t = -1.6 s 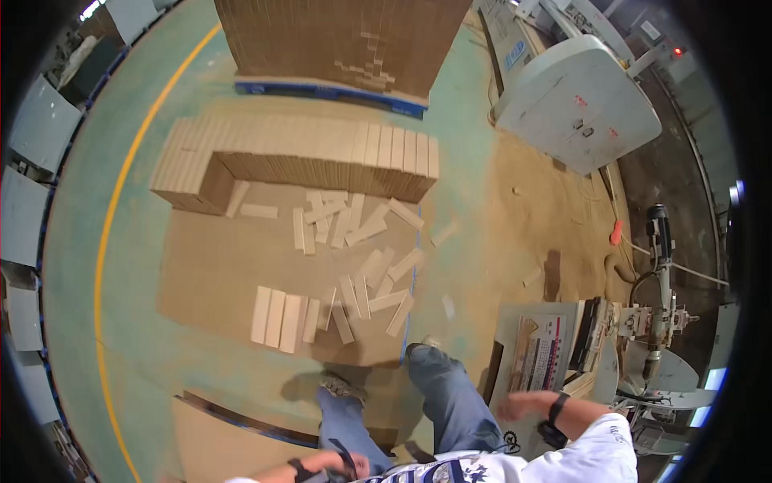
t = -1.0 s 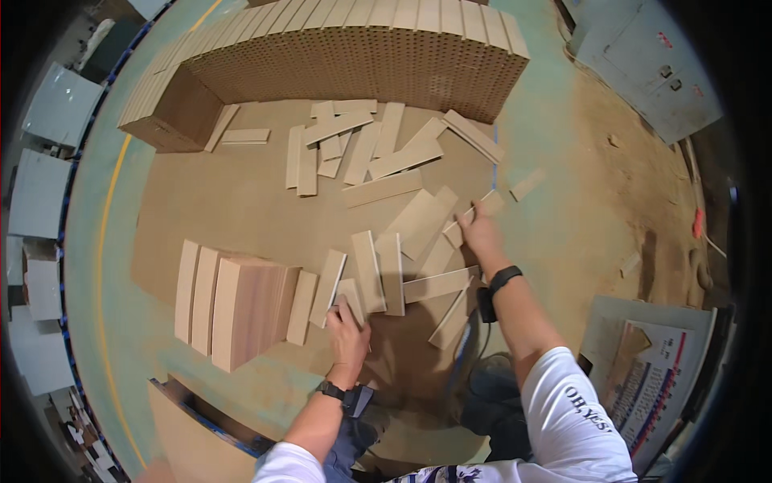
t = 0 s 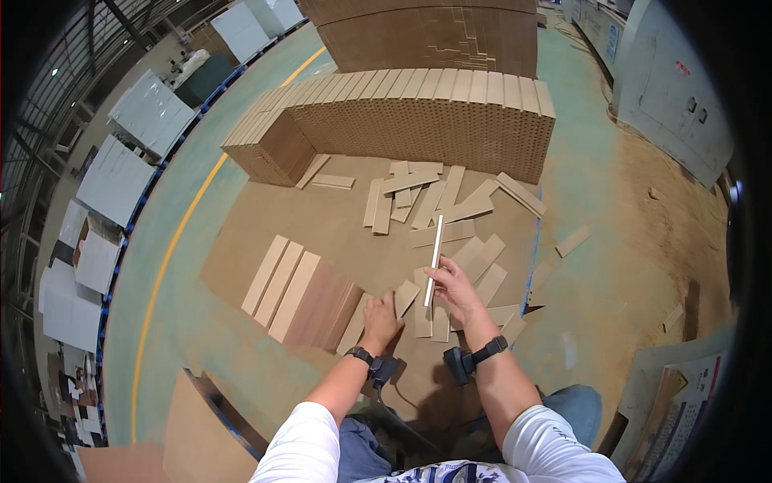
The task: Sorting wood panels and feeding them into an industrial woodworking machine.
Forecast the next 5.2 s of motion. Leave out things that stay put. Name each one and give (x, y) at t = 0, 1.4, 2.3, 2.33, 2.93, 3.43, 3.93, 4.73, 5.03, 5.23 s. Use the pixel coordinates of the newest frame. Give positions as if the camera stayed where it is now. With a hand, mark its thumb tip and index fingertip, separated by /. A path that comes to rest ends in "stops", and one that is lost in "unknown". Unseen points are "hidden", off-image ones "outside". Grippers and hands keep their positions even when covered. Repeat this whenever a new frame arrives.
bundle of white-edged wood slats: (434, 261) (368, 293) (372, 296) (385, 294) (370, 320) (348, 327) (351, 325) stops
pair of white-edged wood slats: (431, 316) (431, 316) (431, 316) (431, 316) (431, 316) (431, 316) (431, 316) (442, 289) (427, 298) (418, 298)
left hand: (398, 320)/(389, 294) (387, 269)/(370, 214) (369, 255)/(367, 229) (375, 251)/(372, 227) (325, 361)/(336, 365) (323, 349)/(338, 354) (333, 348)/(338, 350) (441, 308)/(411, 278) (422, 293)/(417, 282) (405, 281)/(413, 284)
right hand: (430, 270)/(432, 261) (394, 287)/(373, 274) (382, 288)/(361, 300) (393, 284)/(371, 296) (366, 314)/(370, 321) (350, 333)/(361, 330) (359, 305)/(367, 290) (490, 227)/(485, 224) (457, 248)/(450, 249) (415, 262)/(397, 272)

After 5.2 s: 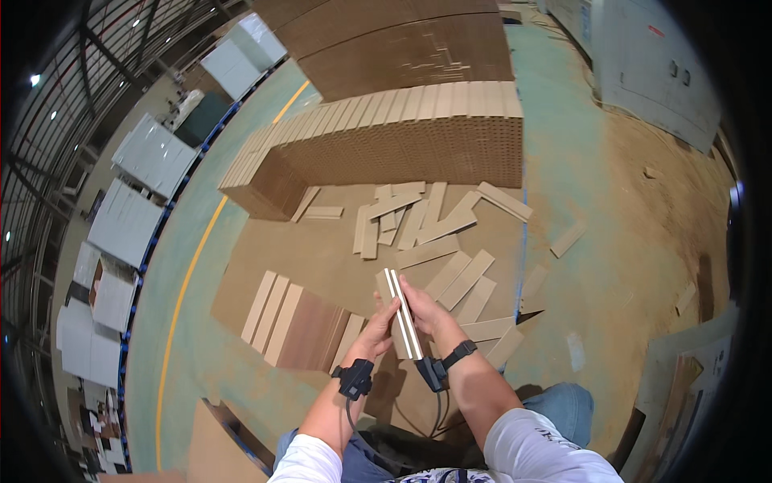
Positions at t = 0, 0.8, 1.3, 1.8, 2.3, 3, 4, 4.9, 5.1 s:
pair of white-edged wood slats: (401, 314) (342, 339) stops
bundle of white-edged wood slats: (532, 283) (532, 283) (532, 283) (532, 283) (532, 283) (539, 284) (458, 215) (460, 227) (437, 240)
short wood slat: (487, 328) (487, 328) (487, 328) (487, 329) (486, 329) (468, 346) hidden (418, 245) (433, 241)
left hand: (393, 299)/(405, 300) (354, 372)/(361, 377) (350, 366)/(359, 368) (364, 379)/(364, 390) (474, 337)/(477, 323) (473, 354)/(482, 347) (445, 280)/(432, 245) (428, 269)/(424, 265) (426, 257)/(425, 244)
right hand: (405, 279)/(389, 290) (367, 318)/(379, 303) (359, 321)/(362, 312) (393, 270)/(394, 256) (522, 292)/(528, 305) (540, 293)/(546, 263) (454, 201)/(441, 213) (444, 225)/(450, 224) (428, 240)/(429, 240)

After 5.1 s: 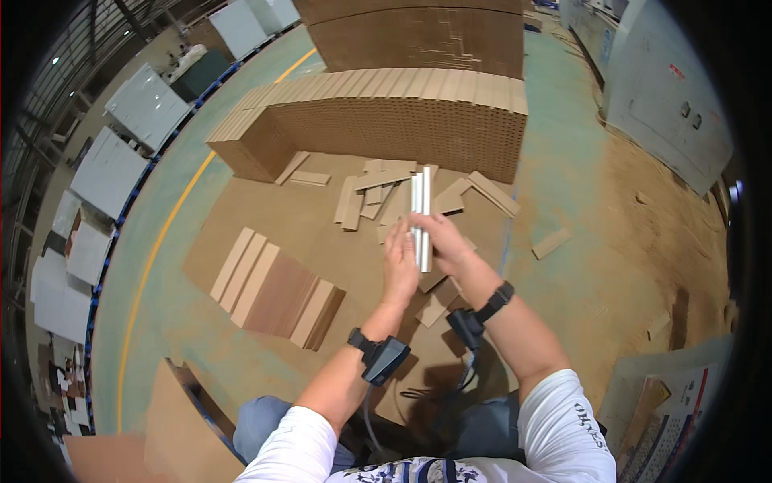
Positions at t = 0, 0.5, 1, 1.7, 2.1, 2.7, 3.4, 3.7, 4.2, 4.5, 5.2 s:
bundle of white-edged wood slats: (422, 219) (467, 194) (387, 246) (310, 308) (308, 309) stops
short wood slat: (437, 303) (449, 289) (377, 245) hidden hidden hidden hidden hidden hidden hidden hidden
short wood slat: (423, 259) (423, 259) (423, 259) (423, 259) (423, 259) (423, 259) (409, 263) (395, 252) (367, 229) (366, 228) (373, 271)
short wood slat: (447, 261) (447, 261) (447, 261) (447, 261) (447, 261) (447, 261) (447, 271) (418, 271) (402, 235) (391, 244) (378, 274)
left hand: (408, 235)/(408, 222) (440, 316)/(434, 296) (377, 265)/(385, 261) (305, 336)/(315, 343) (314, 334)/(320, 341) (342, 365)/(347, 371) (397, 288)/(400, 278) (378, 273)/(382, 270) (362, 261)/(370, 248) (358, 261)/(367, 250) (355, 294)/(366, 289)
right hand: (412, 218)/(412, 218) (465, 182)/(458, 187) (384, 240)/(390, 234) (317, 306)/(324, 304) (341, 266)/(349, 259) (348, 277)/(349, 268) (469, 257)/(461, 250) (430, 245)/(429, 239) (390, 262)/(399, 234) (406, 267)/(396, 245) (396, 264)/(398, 231)

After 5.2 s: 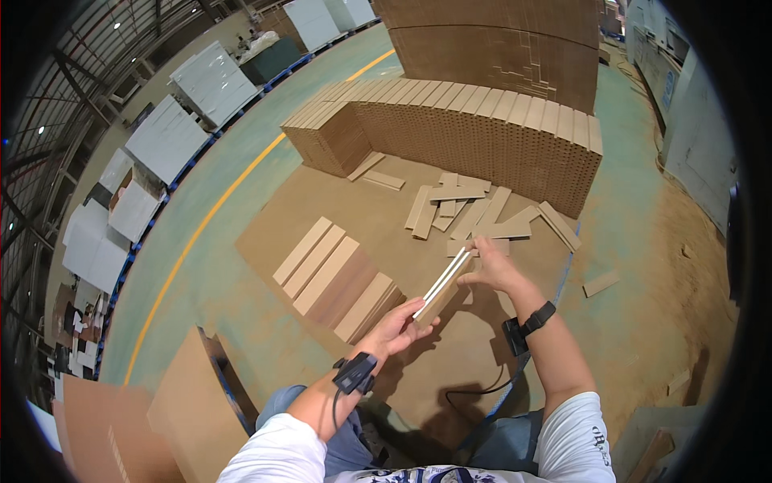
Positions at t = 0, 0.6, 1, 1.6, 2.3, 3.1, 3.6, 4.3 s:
short wood slat: (439, 284) (359, 311) (363, 316) (365, 328) hidden hidden hidden hidden
short wood slat: (446, 287) (362, 314) (365, 316) hidden hidden hidden hidden hidden
bundle of white-edged wood slats: (601, 283) (601, 283) (601, 283) (601, 283) (601, 283) (519, 368) (547, 364) (569, 321)
left hand: (419, 303)/(429, 300) (335, 344)/(345, 347) (344, 356)/(348, 356) (450, 384)/(442, 373) (469, 332)/(437, 293) (460, 325)/(430, 286) (469, 329)/(438, 293) (473, 330)/(443, 292)
right hand: (462, 280)/(469, 249) (383, 290)/(395, 282) (379, 306)/(396, 290) (577, 351)/(581, 341) (578, 316)/(595, 302) (486, 389)/(499, 400) (519, 386)/(532, 400) (561, 345)/(575, 338)

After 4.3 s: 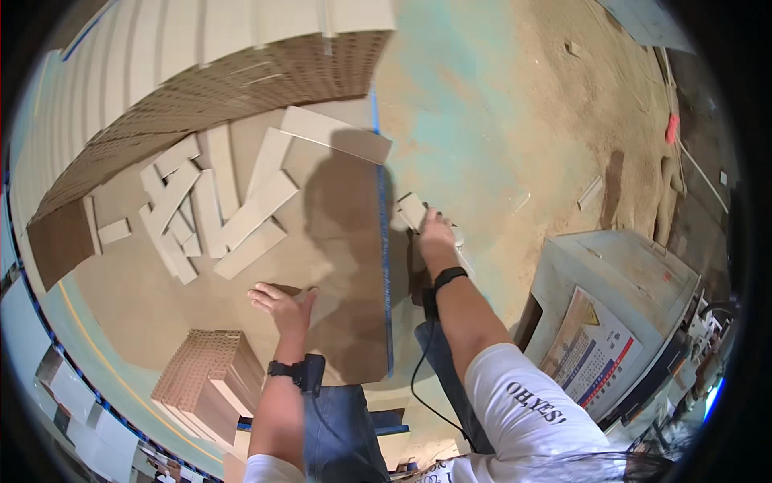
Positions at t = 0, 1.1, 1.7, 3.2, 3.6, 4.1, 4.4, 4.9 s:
bundle of white-edged wood slats: (414, 213) (220, 475) outside (250, 458) (239, 462) (224, 482) (227, 477) outside
left hand: (312, 293)/(256, 286) outside/(286, 451) (250, 463)/(272, 448) (305, 462)/(286, 435) (306, 463)/(279, 438) (265, 480)/(301, 478) (283, 481)/(312, 477) outside
right hand: (417, 233)/(431, 217) (247, 433)/(224, 395) outside (284, 432)/(281, 415) (276, 443)/(270, 425) (294, 449)/(268, 459) (293, 453)/(259, 461) outside

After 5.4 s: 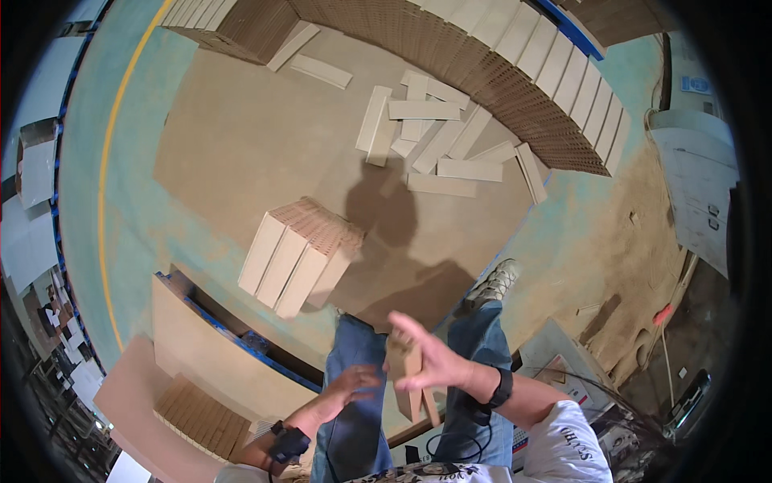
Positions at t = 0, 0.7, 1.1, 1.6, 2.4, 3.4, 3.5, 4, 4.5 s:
bundle of white-edged wood slats: (409, 380) (369, 336) (320, 308) (324, 286) (338, 276) (338, 276) (338, 276) (338, 276) hidden
short wood slat: (531, 173) (531, 173) (531, 173) (531, 173) (533, 168) (500, 252) (491, 256) (417, 290) (331, 282)
short wood slat: (469, 170) (469, 170) (469, 170) (469, 170) (469, 170) (452, 234) (452, 242) (398, 297) (329, 286)
left hand: (354, 383)/(383, 400) (359, 378)/(365, 360) (331, 335)/(314, 317) (322, 319)/(319, 305) (444, 244)/(439, 227) (447, 224)/(462, 223) (447, 228)/(462, 228) (390, 319)/(391, 309) (269, 327)/(255, 322)
right hand: (393, 387)/(390, 318) (382, 303)/(383, 283) (356, 287)/(356, 270) (351, 269)/(357, 239) (519, 193)/(534, 183) (482, 271)/(482, 261) (473, 276)/(473, 265) (410, 308)/(408, 289) (322, 303)/(335, 285)

